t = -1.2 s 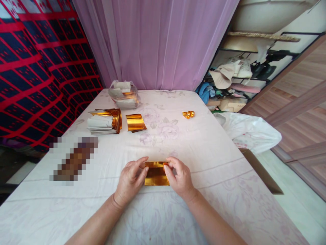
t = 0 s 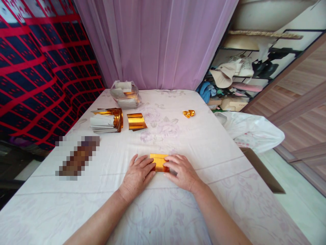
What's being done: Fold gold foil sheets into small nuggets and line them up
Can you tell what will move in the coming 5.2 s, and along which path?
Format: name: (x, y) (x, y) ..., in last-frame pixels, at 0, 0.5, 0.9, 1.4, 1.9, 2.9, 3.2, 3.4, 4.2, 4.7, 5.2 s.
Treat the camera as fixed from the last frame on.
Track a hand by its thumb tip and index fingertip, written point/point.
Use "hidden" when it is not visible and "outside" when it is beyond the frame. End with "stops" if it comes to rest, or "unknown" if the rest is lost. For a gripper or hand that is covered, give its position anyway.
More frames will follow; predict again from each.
left hand: (153, 171)/(156, 165) (152, 167)/(154, 163) (155, 173)/(160, 166) (160, 183)/(163, 169) (161, 185)/(163, 168) (162, 185)/(162, 166) (162, 184)/(162, 166) (162, 184)/(162, 166) (162, 183)/(162, 166) stops
right hand: (165, 173)/(164, 168) (166, 163)/(166, 166) (166, 159)/(167, 164) (167, 158)/(166, 162) (166, 157)/(167, 160) (166, 157)/(167, 159) (169, 156)/(167, 156) (170, 160)/(167, 160) (167, 164)/(164, 162) stops

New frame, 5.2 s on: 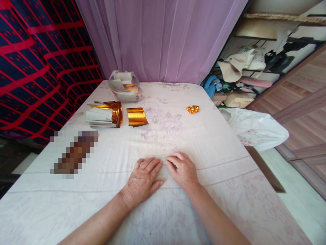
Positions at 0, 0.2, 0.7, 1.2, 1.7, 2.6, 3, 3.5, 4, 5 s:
left hand: (163, 180)/(163, 164) (163, 180)/(163, 164) (163, 180)/(163, 164) (163, 180)/(163, 163) (163, 180)/(162, 163) (165, 182)/(164, 164) (159, 182)/(159, 164) (152, 183)/(153, 165) (149, 175)/(150, 165) (150, 164)/(149, 155)
right hand: (168, 160)/(165, 160) (167, 160)/(166, 160) (166, 161)/(166, 160) (166, 160)/(166, 159) (166, 161)/(166, 159) (172, 161)/(167, 159) (173, 160)/(167, 159) (172, 161)/(166, 159) (173, 161)/(167, 159) (169, 158)/(167, 153)

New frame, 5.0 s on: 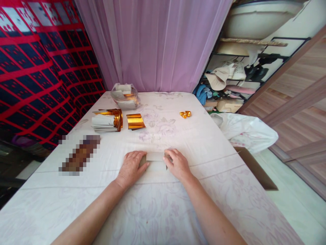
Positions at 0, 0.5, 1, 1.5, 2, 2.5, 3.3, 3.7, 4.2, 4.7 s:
gold foil sheet with white backing: (156, 163) (156, 163) (157, 164) (158, 160) (159, 156) (154, 155) (154, 159) (153, 160) (153, 162) (153, 163)
left hand: (147, 163)/(147, 156) (148, 162)/(147, 155) (146, 164)/(147, 164) (149, 164)/(148, 151) (145, 155)/(148, 145) (143, 155)/(148, 155) (145, 164)/(147, 165) (144, 165)/(147, 165) (144, 160)/(144, 162) (146, 163)/(149, 163)
right hand: (165, 157)/(163, 153) (165, 160)/(164, 156) (166, 160)/(167, 162) (169, 155)/(170, 157) (173, 154)/(173, 156) (169, 165)/(167, 166) (166, 168)/(166, 170) (166, 168)/(165, 171) (165, 167)/(162, 166) (164, 170)/(163, 171)

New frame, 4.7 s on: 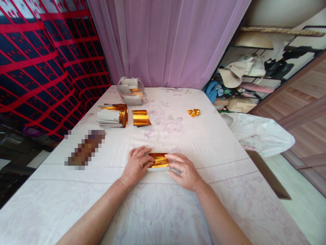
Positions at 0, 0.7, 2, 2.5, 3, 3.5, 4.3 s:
left hand: (150, 162)/(154, 162) (147, 162)/(152, 160) (156, 177)/(160, 173) (149, 165)/(152, 165) (146, 164)/(150, 160) stops
right hand: (169, 171)/(168, 172) (166, 166)/(166, 171) (166, 166)/(166, 165) (168, 166)/(164, 162) (169, 167)/(162, 162) (168, 167)/(162, 162) (169, 168)/(167, 171)

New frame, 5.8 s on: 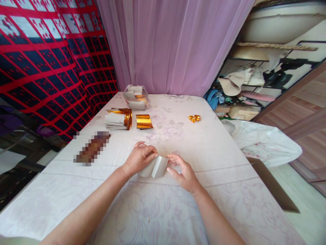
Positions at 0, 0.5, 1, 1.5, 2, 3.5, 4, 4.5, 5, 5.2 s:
gold foil sheet with white backing: (158, 167) (161, 169) (165, 158) (162, 165) (165, 163) (165, 164) (164, 164) (165, 164) (164, 162) (164, 160)
left hand: (157, 154)/(155, 156) (169, 158)/(167, 155) (162, 162)/(158, 147) (157, 161)/(156, 143) (163, 171)/(166, 166) (164, 179)/(165, 164) (165, 181)/(165, 165) (165, 180)/(166, 164) (163, 179)/(166, 165) (162, 172)/(163, 168)
right hand: (169, 168)/(167, 158) (171, 164)/(170, 167) (174, 159)/(173, 162) (171, 163)/(171, 167) (173, 161)/(174, 165) (177, 172)/(169, 165) (178, 171)/(170, 163) (179, 170)/(169, 162) (172, 172)/(169, 169) (172, 168)/(170, 169)

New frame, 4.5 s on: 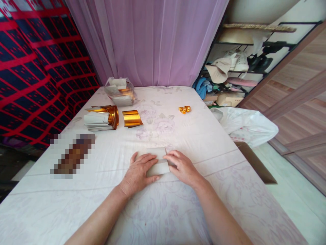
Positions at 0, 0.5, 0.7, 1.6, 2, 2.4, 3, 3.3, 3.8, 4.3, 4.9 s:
left hand: (159, 178)/(159, 161) (157, 177)/(159, 162) (155, 171)/(157, 165) (153, 167)/(158, 160) (157, 176)/(159, 164) (157, 176)/(159, 164) (157, 176)/(159, 164) (156, 176)/(159, 164) (160, 178)/(161, 164) (151, 180)/(154, 165) (146, 179)/(150, 166)
right hand: (172, 165)/(162, 158) (166, 169)/(162, 166) (166, 165)/(163, 166) (166, 158)/(166, 162) (167, 158)/(166, 160) (167, 159)/(164, 157) (163, 160)/(164, 158) (163, 161)/(164, 158) (167, 161)/(164, 158) (167, 161)/(163, 158) (170, 158)/(164, 158)

